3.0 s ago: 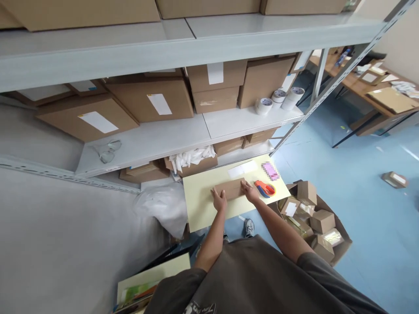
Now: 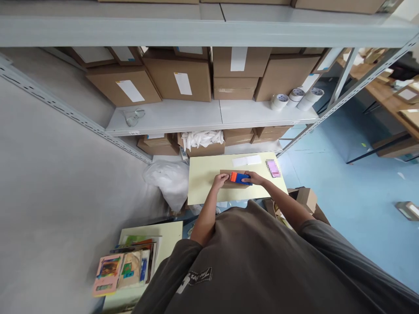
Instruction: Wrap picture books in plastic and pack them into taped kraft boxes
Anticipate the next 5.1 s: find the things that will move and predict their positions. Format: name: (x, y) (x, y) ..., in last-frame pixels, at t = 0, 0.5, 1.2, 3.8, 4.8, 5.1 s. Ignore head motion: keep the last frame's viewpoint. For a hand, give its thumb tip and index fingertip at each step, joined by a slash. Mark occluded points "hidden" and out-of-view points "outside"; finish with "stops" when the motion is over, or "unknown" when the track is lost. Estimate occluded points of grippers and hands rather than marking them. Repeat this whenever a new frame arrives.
small kraft cardboard box: (232, 181) (233, 181) (235, 182) (229, 178) (241, 178) (254, 178)
orange and blue tape dispenser: (240, 178) (242, 179) (244, 175) (258, 177) (254, 175) (271, 178)
left hand: (230, 174)/(230, 176) (232, 175)/(231, 177) (226, 172)/(227, 174) (215, 175)/(217, 177) (235, 172)/(231, 169) (249, 172)/(244, 169)
right hand: (243, 181)/(246, 180) (244, 182)/(248, 180) (246, 179)/(250, 178) (255, 177)/(263, 179) (252, 176)/(259, 175) (271, 179)/(279, 181)

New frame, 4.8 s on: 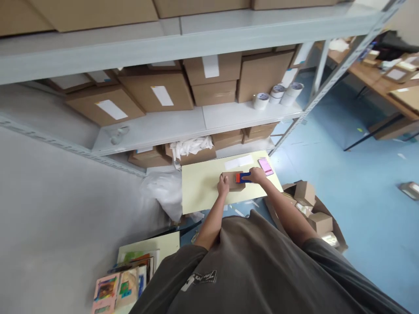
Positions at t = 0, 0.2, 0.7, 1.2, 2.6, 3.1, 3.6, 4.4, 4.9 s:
small kraft cardboard box: (232, 181) (245, 180) (235, 181) (225, 182) (218, 178) (214, 179) (224, 179) (224, 177) (215, 173)
orange and blue tape dispenser: (244, 177) (260, 179) (255, 179) (228, 178) (232, 174) (222, 174) (250, 174) (259, 180) (256, 181)
left hand: (225, 176)/(222, 174) (239, 174)/(234, 172) unknown
right hand: (241, 179)/(249, 177) (261, 180)/(269, 180) (253, 179)/(261, 179) (223, 180)/(232, 176) (231, 175)/(239, 173) (218, 176)/(226, 171) (248, 175)/(253, 171) (250, 181)/(249, 179) (225, 180)/(224, 169)

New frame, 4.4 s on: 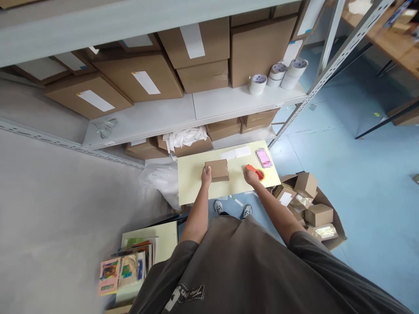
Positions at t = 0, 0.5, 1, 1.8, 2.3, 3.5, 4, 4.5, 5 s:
small kraft cardboard box: (217, 170) (207, 166) stops
white shipping label: (228, 155) (228, 155) (228, 155) (231, 153) (232, 152) (234, 153) (239, 147) (224, 149) (217, 149)
left hand: (209, 166)/(209, 166) (198, 167)/(197, 163) (202, 178)/(203, 178) (228, 155)/(227, 151) (232, 150)/(231, 150) (240, 150)/(239, 151) (243, 147)/(241, 146) (228, 156)/(224, 157) (226, 157)/(223, 156)
right hand: (244, 173)/(244, 171) (216, 173)/(217, 161) unknown

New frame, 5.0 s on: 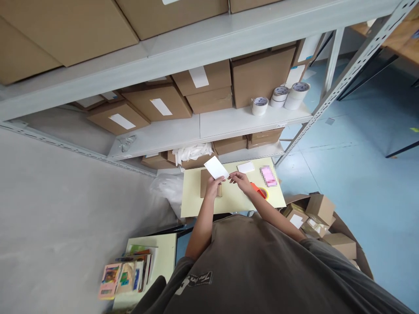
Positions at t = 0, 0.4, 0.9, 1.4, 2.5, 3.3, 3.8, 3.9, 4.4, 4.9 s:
white shipping label: (216, 168) (217, 168) (218, 167) (226, 179) hidden (151, 188) (191, 186) (198, 185) (209, 181) (210, 181)
right hand: (230, 176)/(230, 178) (230, 176)/(230, 178) (229, 175)/(230, 177) (228, 177)/(229, 179) (203, 175)/(209, 174) (171, 169)/(176, 171) (189, 190)/(194, 191) (195, 188)/(199, 191) (212, 185)/(217, 179) (212, 185)/(220, 178)

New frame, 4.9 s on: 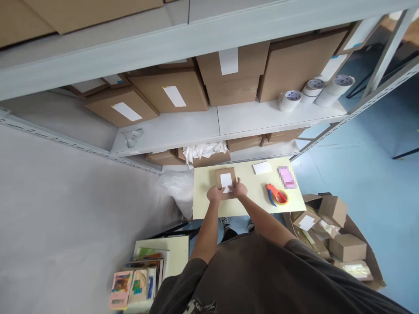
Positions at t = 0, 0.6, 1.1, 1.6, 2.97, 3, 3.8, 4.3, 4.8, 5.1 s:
small kraft cardboard box: (226, 182) (224, 182) (218, 181) (257, 170) (341, 213) (341, 212) (332, 209) stops
orange and blue tape dispenser: (276, 195) (276, 195) (276, 195) (276, 195) (276, 195) (276, 195) (276, 195) (276, 192) (281, 184) (277, 186)
white shipping label: (227, 181) (221, 181) (204, 188) hidden hidden hidden hidden hidden hidden hidden
left hand: (225, 187)/(222, 188) (225, 185)/(221, 179) (216, 195)/(210, 186) (269, 197)/(261, 176) (340, 214)/(332, 201) (334, 212)/(327, 200) (244, 190)/(240, 178) (256, 204)/(254, 199) (263, 201)/(261, 199) (260, 186)/(259, 182)
right hand: (229, 186)/(236, 178) (237, 190)/(240, 186) (221, 195)/(222, 192) (268, 199)/(270, 193) (397, 239)/(389, 227) (389, 235)/(381, 223) (269, 190)/(273, 179) (270, 197)/(272, 194) (276, 193)/(279, 185) (276, 195)/(280, 185)

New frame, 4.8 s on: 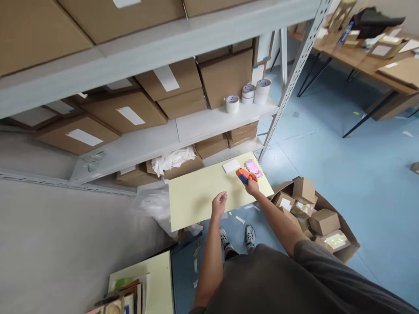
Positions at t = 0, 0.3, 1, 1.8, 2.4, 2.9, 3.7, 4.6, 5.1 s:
orange and blue tape dispenser: (245, 176) (235, 177) (200, 178) (212, 125) (215, 121) (215, 121) hidden hidden hidden
left hand: (227, 194)/(227, 192) (216, 179)/(217, 176) (188, 169)/(193, 170) (197, 153)/(189, 146) (196, 189)/(196, 182) (174, 236)/(173, 227) outside outside outside
right hand: (243, 185)/(245, 178) (236, 185)/(239, 176) (206, 185)/(207, 174) (217, 130)/(215, 126) (204, 152)/(201, 148) (186, 206)/(182, 202) outside outside unknown

